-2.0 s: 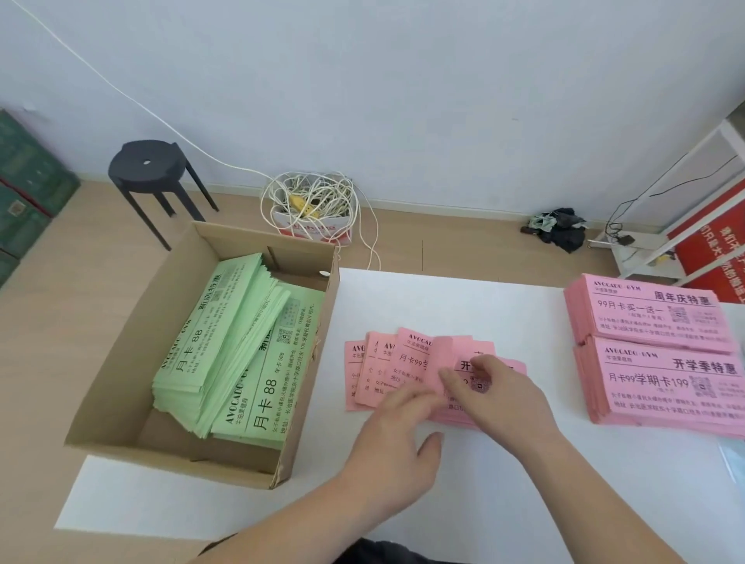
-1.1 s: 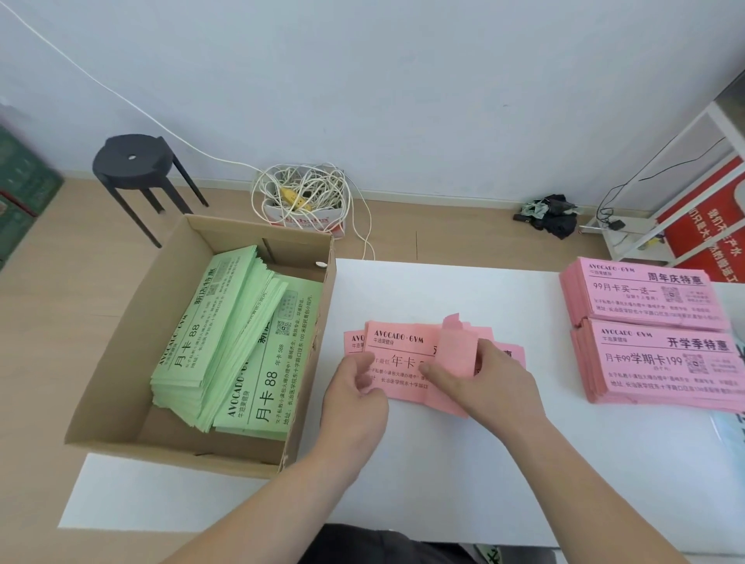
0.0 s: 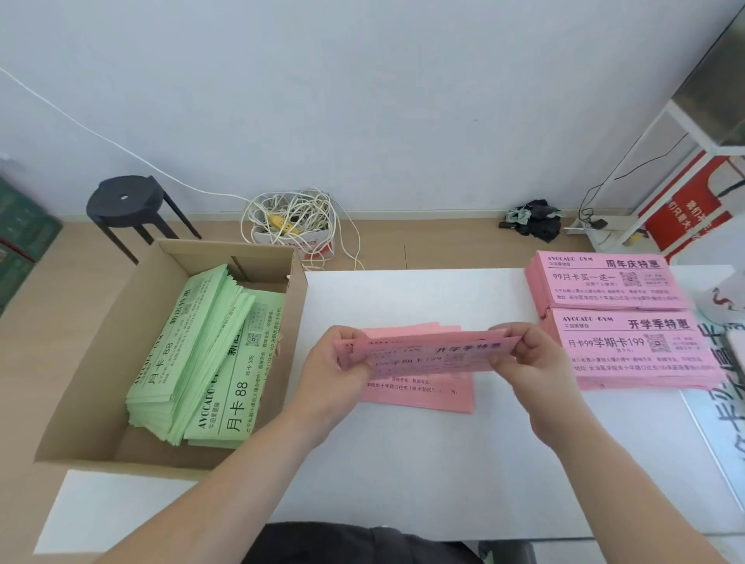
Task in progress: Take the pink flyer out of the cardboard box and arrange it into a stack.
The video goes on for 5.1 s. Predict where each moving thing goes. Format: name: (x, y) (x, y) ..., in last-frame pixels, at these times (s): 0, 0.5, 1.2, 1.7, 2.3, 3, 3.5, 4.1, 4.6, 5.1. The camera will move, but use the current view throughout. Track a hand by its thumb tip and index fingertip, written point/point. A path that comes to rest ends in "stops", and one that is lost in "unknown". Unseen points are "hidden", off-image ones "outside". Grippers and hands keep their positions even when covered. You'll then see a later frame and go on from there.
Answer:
pink 199 semester-card flyer bunch: (426, 352) (420, 353) (417, 347) (441, 320) (624, 334) (634, 336) (627, 339) stops
pink 365 annual-card flyer bunch: (417, 387) (417, 387) (417, 387) (417, 387) (417, 387) (417, 387) (394, 361) (398, 357) (379, 359) (381, 367)
left hand: (370, 365)/(367, 349) (368, 372)/(372, 352) (402, 388)/(368, 332) (379, 328)/(386, 320) (573, 335)/(564, 324) (594, 362)/(590, 322) (356, 382)/(352, 352) (386, 407)/(372, 337) (375, 410)/(351, 340) (337, 394)/(339, 360)
right hand: (495, 361)/(492, 340) (462, 371)/(469, 344) (438, 372)/(462, 338) (502, 313)/(499, 299) (690, 328)/(694, 300) (682, 328)/(704, 310) (425, 357)/(416, 341) (386, 348)/(402, 354) (370, 346)/(402, 359) (371, 354)/(387, 365)

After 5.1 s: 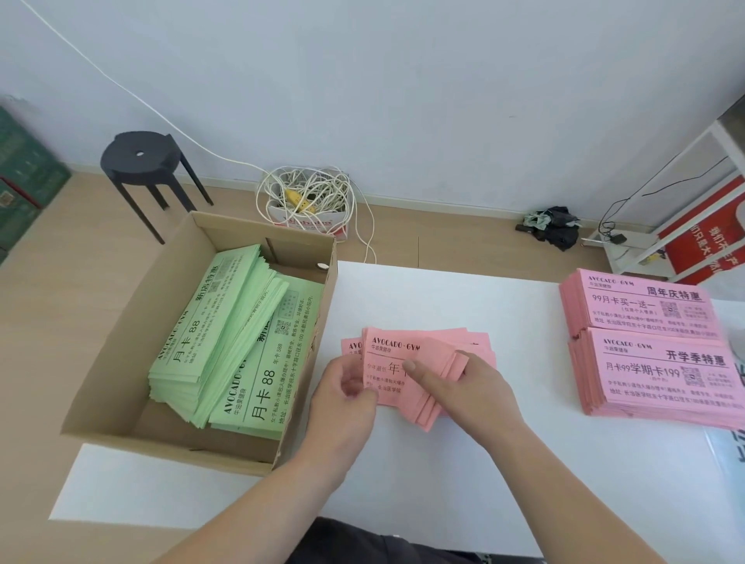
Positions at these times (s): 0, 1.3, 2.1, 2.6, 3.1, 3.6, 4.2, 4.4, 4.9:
pink 365 annual-card flyer bunch: (419, 374) (436, 378) (474, 411) (609, 464) (634, 464) (651, 464) stops
pink 365 annual-card flyer bunch: (466, 343) (466, 343) (466, 343) (466, 343) (466, 343) (449, 361) (429, 369) (438, 406) (451, 412)
left hand: (366, 394)/(372, 360) (388, 374)/(404, 355) (412, 432)/(425, 411) (565, 462)/(574, 441) (600, 478)/(596, 444) (442, 353)/(452, 335) (401, 377)/(391, 343) (423, 419)/(398, 402) (429, 382)/(418, 340)
right hand: (410, 360)/(421, 371) (490, 388)/(512, 344) (518, 436)/(518, 418) (680, 473)/(684, 459) (705, 481)/(718, 455) (543, 395)/(540, 367) (483, 388)/(474, 365) (464, 391)/(459, 360) (425, 471)/(471, 399)

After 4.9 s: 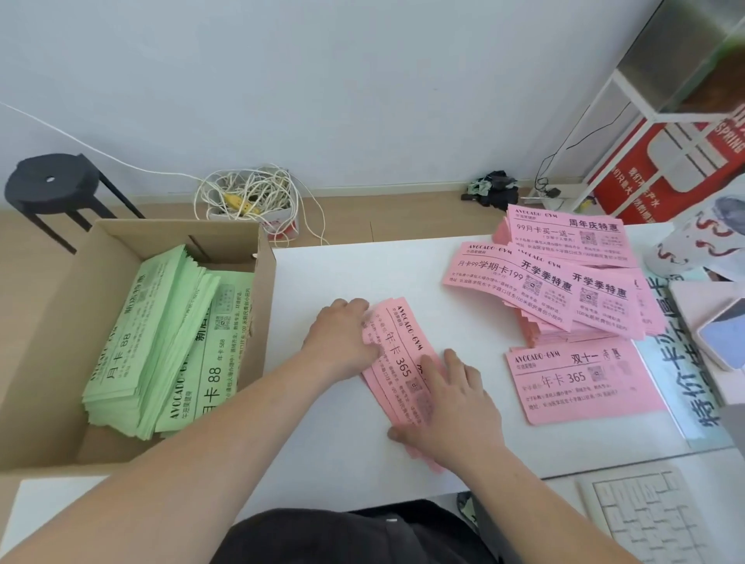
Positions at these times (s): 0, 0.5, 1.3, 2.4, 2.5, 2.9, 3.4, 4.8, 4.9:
pink 365 annual-card flyer bunch: (403, 370) (422, 393) (413, 387) (414, 335) (415, 346) (432, 337) (452, 325) (403, 373) (401, 372)
left hand: (380, 348)/(365, 311) (368, 415)/(388, 409) (376, 414)/(379, 412) (347, 349)/(347, 331) (355, 355)/(350, 343) (355, 348)/(345, 328) (388, 376)/(365, 345) (384, 372)/(363, 333) (383, 377)/(352, 340)
right hand: (386, 430)/(422, 355) (425, 397)/(429, 358) (433, 395)/(432, 363) (475, 340)/(472, 326) (475, 348)/(468, 334) (486, 343)/(481, 331) (509, 328)/(501, 315) (423, 346)/(449, 310) (432, 355)/(447, 313)

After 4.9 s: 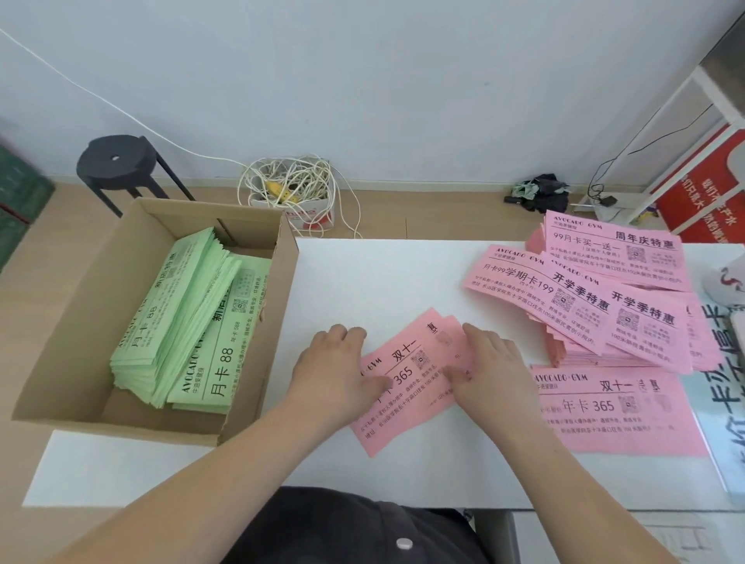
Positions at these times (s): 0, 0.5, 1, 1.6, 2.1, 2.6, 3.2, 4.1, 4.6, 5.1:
pink 199 semester-card flyer bunch: (565, 302) (565, 302) (565, 302) (565, 302) (565, 302) (565, 302) (579, 302) (608, 316) (629, 322) (628, 315)
pink 365 annual-card flyer bunch: (409, 376) (424, 358) (425, 351) (552, 401) (593, 411) (600, 410) (610, 415) stops
left hand: (390, 378)/(364, 337) (366, 374)/(372, 372) (367, 365)/(364, 345) (484, 395)/(509, 392) (537, 400)/(531, 403) (540, 401)/(545, 393) (519, 277)/(486, 258) (556, 296)/(544, 317) (606, 347)/(582, 291) (591, 347)/(576, 313)
right hand: (444, 362)/(466, 320) (458, 346)/(468, 318) (476, 351)/(474, 326) (631, 396)/(627, 370) (672, 409)/(695, 382) (698, 414)/(734, 382) (582, 330)/(583, 307) (669, 297)/(707, 297) (615, 335)/(684, 276) (600, 360)/(610, 291)

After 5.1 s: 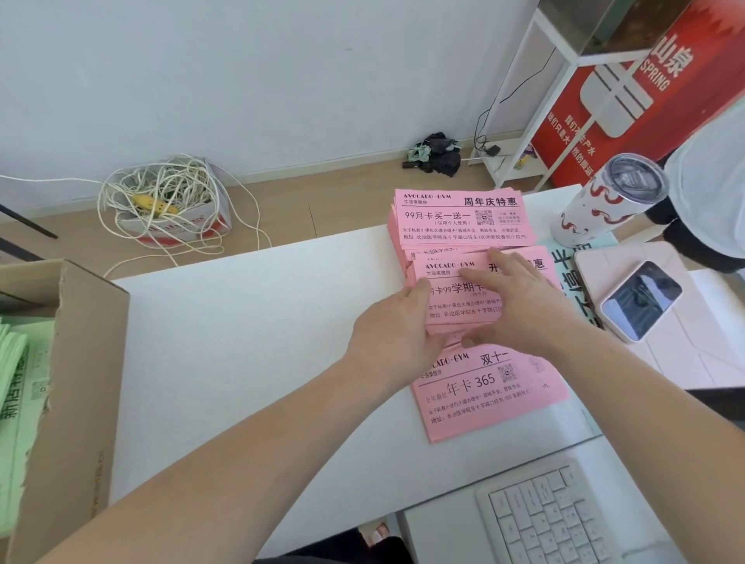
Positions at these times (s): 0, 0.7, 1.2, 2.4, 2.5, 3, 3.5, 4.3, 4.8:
pink 199 semester-card flyer bunch: (475, 288) (483, 289) (485, 292) (485, 292) (485, 292) (479, 293) (474, 290) (490, 281) (490, 281)
pink 365 annual-card flyer bunch: (487, 384) (487, 384) (487, 384) (487, 384) (487, 384) (487, 384) (487, 384) (482, 371) (479, 369)
left hand: (446, 330)/(430, 297) (449, 314)/(445, 311) (411, 242)/(388, 238) (405, 248)/(411, 259) (396, 267)/(389, 284) (442, 299)/(431, 273) (452, 329)/(432, 289) (416, 400)/(413, 371) (424, 400)/(432, 374)
right hand: (458, 339)/(460, 265) (534, 280)/(538, 280) (510, 206)/(517, 207) (502, 200)/(511, 190) (518, 203)/(530, 194) (541, 258)/(545, 262) (457, 332)/(443, 260) (543, 364)/(563, 330) (534, 363)/(542, 332)

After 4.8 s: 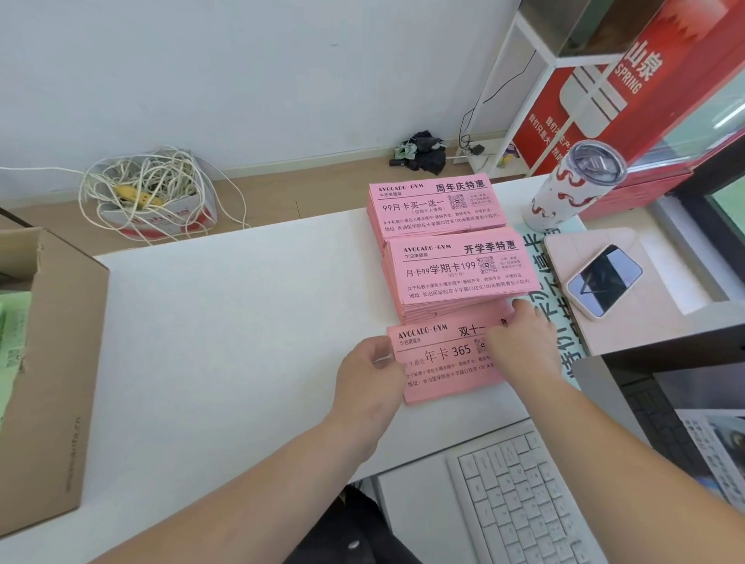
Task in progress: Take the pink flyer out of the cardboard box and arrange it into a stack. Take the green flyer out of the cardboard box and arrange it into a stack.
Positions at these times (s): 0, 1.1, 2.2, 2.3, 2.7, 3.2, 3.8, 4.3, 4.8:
pink 365 annual-card flyer bunch: (456, 351) (493, 324) stops
green flyer bunch: hidden outside outside outside outside (213, 386) (220, 420) (198, 423) (184, 422)
left hand: (397, 368)/(405, 344) (228, 323)/(237, 301) outside outside outside (185, 463)/(219, 393) (158, 454)/(146, 416) (175, 464)/(182, 414) (153, 450)/(155, 409)
right hand: (503, 336)/(512, 309) (270, 305)/(261, 310) outside outside outside (286, 413)/(273, 382) (235, 413)/(254, 398) (209, 399)/(251, 415) (215, 383)/(253, 408)

